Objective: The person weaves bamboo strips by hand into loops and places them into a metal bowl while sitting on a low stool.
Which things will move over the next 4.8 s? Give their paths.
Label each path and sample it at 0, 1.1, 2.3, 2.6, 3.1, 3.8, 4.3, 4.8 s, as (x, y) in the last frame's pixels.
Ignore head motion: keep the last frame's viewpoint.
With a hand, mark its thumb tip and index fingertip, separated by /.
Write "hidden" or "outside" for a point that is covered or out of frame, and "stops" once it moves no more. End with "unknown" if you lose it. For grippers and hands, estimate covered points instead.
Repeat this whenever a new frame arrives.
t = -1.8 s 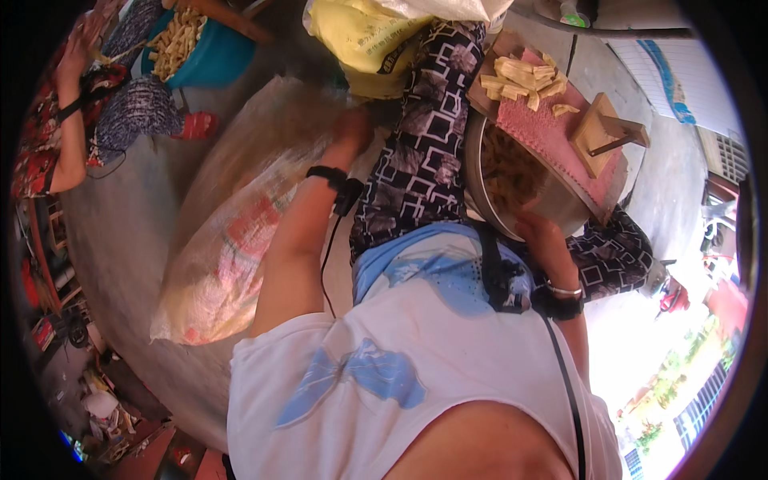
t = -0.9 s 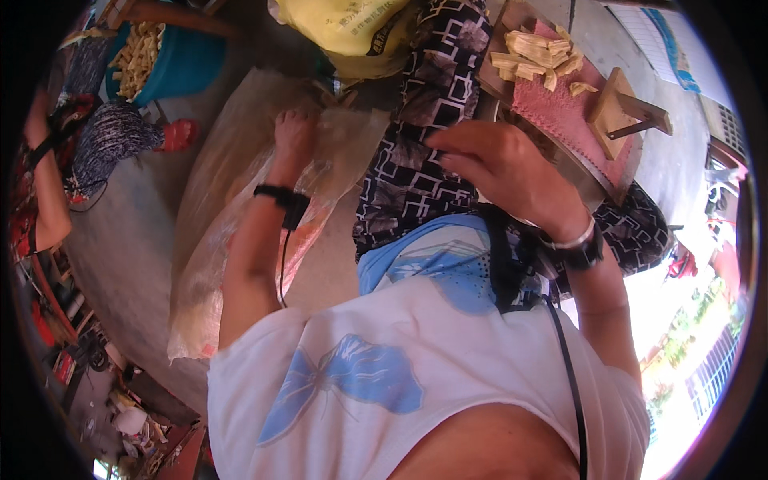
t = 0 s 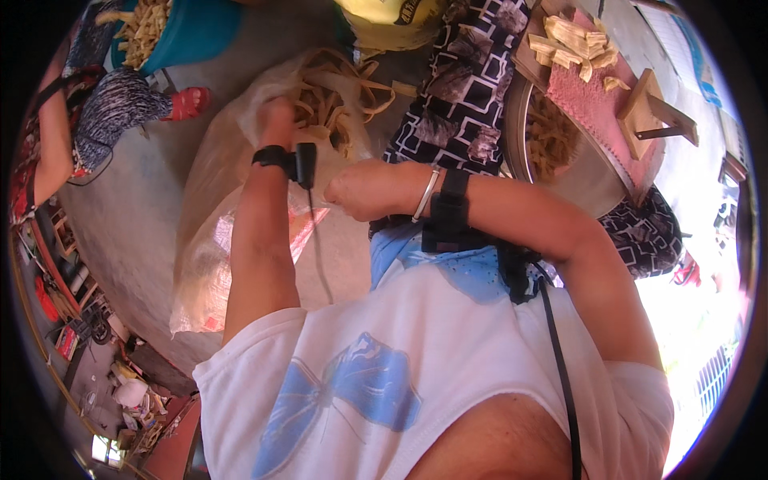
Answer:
clear plastic bag with red print: (246, 192) (242, 179) (235, 85) stops
large bunch of yellow strips: (324, 114) (329, 97) outside outside (569, 55) (424, 74) (393, 63) (398, 94)
left hand: (307, 114)/(306, 111) (324, 105)/(317, 88) unknown

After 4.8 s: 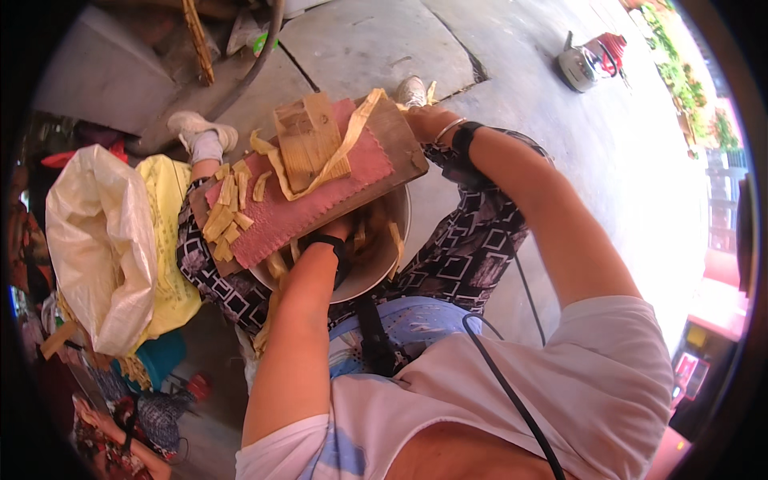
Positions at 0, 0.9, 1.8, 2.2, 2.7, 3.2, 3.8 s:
clear plastic bag with red print: (251, 387) (251, 387) (251, 387) (251, 387) (269, 403) (276, 408) (271, 362)
large bunch of yellow strips: (360, 238) (336, 255) (336, 255) (336, 255) (336, 255) (341, 269) (319, 260)
small bunch of yellow strips: (269, 314) (306, 268) (302, 202) (291, 165) (305, 225) (376, 155) hidden
left hand: (378, 220)/(372, 198) (295, 321)/(267, 303) (306, 312)/(292, 298) (232, 298)/(231, 276) (221, 362)/(228, 331) (279, 311)/(267, 302) (246, 327)/(243, 332)
right hand: (417, 127)/(414, 119) (473, 23)/(461, 22) (345, 289)/(314, 229) (405, 152)/(390, 153) (396, 280)/(365, 166) (377, 241)/(370, 227) (368, 274)/(356, 257)

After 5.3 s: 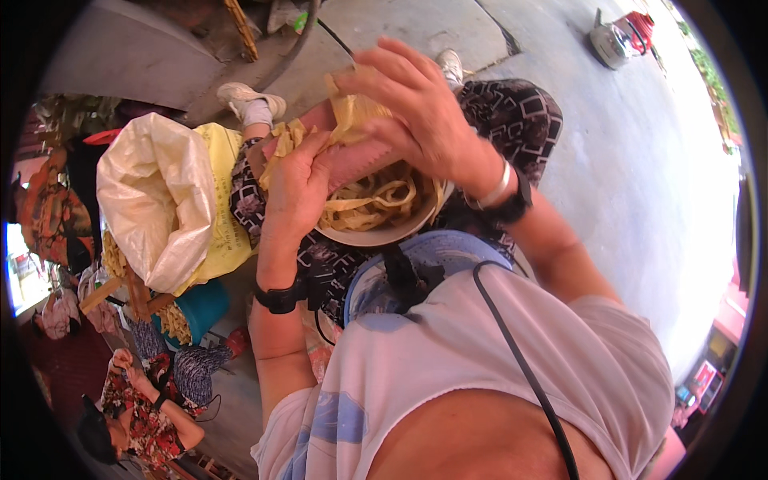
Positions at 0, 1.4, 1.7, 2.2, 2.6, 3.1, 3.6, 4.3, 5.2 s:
long yellow strip: (346, 114) (394, 151) (390, 127) (320, 119) (339, 148) (382, 162) (393, 177) (354, 138) (392, 149)
left hand: (339, 144)/(338, 132) (391, 161)/(390, 136) (389, 131)/(393, 137) (335, 132)/(342, 130) (343, 166)/(351, 166) (364, 178)/(366, 163) (374, 186)/(374, 185) (332, 139)/(330, 138) (378, 172)/(393, 172)
right hand: (368, 127)/(362, 98) (389, 146)/(378, 152) (399, 131)/(396, 122) (398, 115)/(397, 99) (401, 144)/(394, 122) (391, 180)/(382, 152) (410, 166)/(404, 166) (396, 120)/(392, 116) (382, 169)/(376, 175)

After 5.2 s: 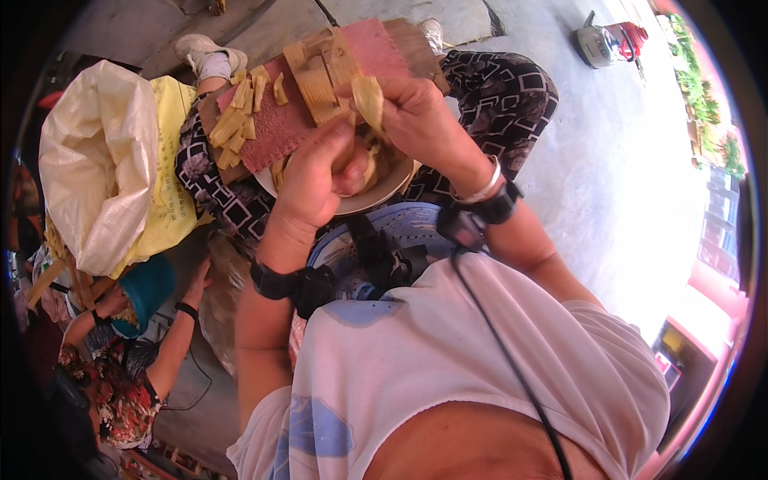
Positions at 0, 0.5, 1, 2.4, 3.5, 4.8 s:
long yellow strip: (367, 106) (374, 124) (377, 112) (329, 93) (375, 183) (388, 107)
left hand: (352, 127)/(369, 129) (359, 140)/(363, 115) (369, 135)/(371, 144) (296, 102)/(292, 114) (357, 131)/(362, 152) (384, 119)/(368, 122)
right hand: (359, 123)/(351, 130) (371, 132)/(368, 137) (389, 109)/(387, 104) (382, 92)/(371, 84) (369, 181)/(361, 182) (395, 120)/(390, 110)

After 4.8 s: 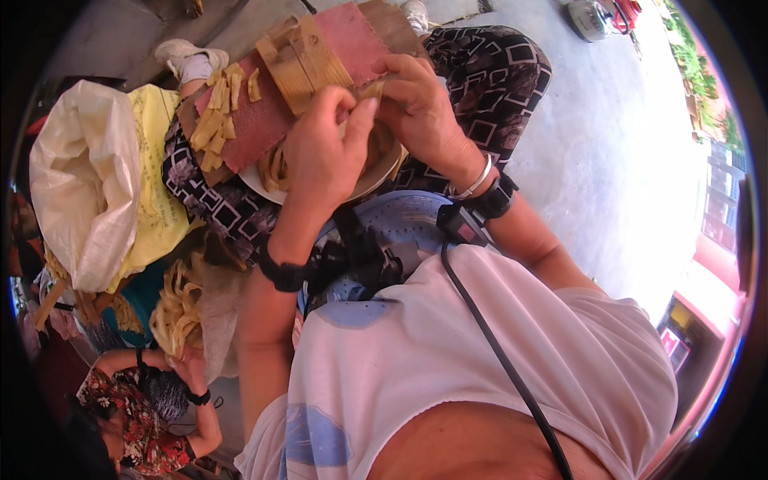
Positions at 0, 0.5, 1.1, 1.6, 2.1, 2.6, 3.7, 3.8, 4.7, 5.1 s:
long yellow strip: (371, 92) (355, 116) (333, 103) (301, 82) (333, 139) (343, 89) (347, 120) (340, 118) (343, 120) (303, 78)
left hand: (367, 105)/(351, 110) (342, 147)/(348, 159) (307, 123)/(306, 115) (278, 93)/(276, 90) (321, 117)/(331, 125) (352, 119)/(360, 108) (338, 152)/(344, 161) (333, 152)/(338, 159) (320, 128)/(325, 129) (279, 87)/(282, 89)
right hand: (381, 105)/(373, 96) (387, 85)/(387, 78) (363, 96)/(356, 90) (356, 68)/(350, 61) (343, 122)/(350, 120) (359, 97)/(362, 95) (379, 95)/(376, 89) (384, 90)/(380, 82) (370, 108)/(363, 106) (343, 63)/(339, 58)

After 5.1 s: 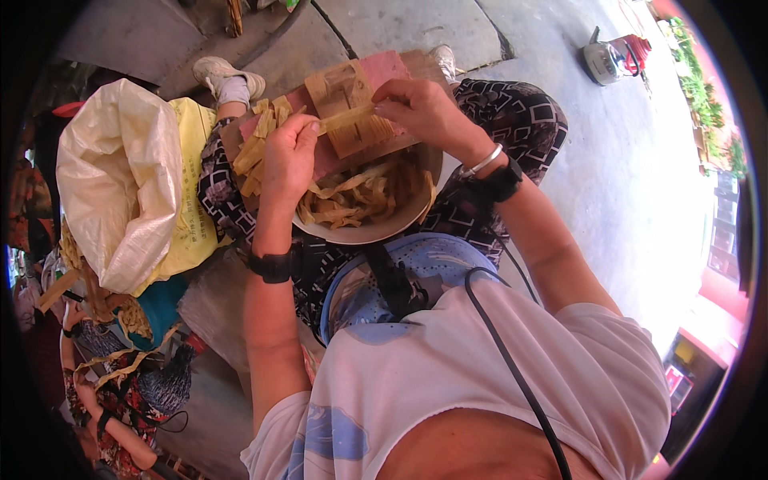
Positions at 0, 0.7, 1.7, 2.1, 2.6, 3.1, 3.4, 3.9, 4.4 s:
long yellow strip: (346, 118) (380, 142) (491, 137) (471, 145) (398, 149) (392, 140) (355, 169) (367, 138) (357, 120)
left hand: (322, 124)/(324, 125) (390, 165)/(390, 155) (475, 158)/(487, 159) (455, 170)/(458, 170) (395, 160)/(402, 132) (377, 175)/(381, 179) (338, 175)/(338, 164) (343, 152)/(341, 150) (330, 133)/(328, 136)
right hand: (385, 108)/(380, 103) (401, 173)/(395, 162) (481, 137)/(472, 145) (439, 149)/(438, 150) (401, 147)/(389, 151) (423, 110)/(421, 103) (391, 139)/(382, 126) (411, 125)/(413, 124) (402, 110)/(415, 110)

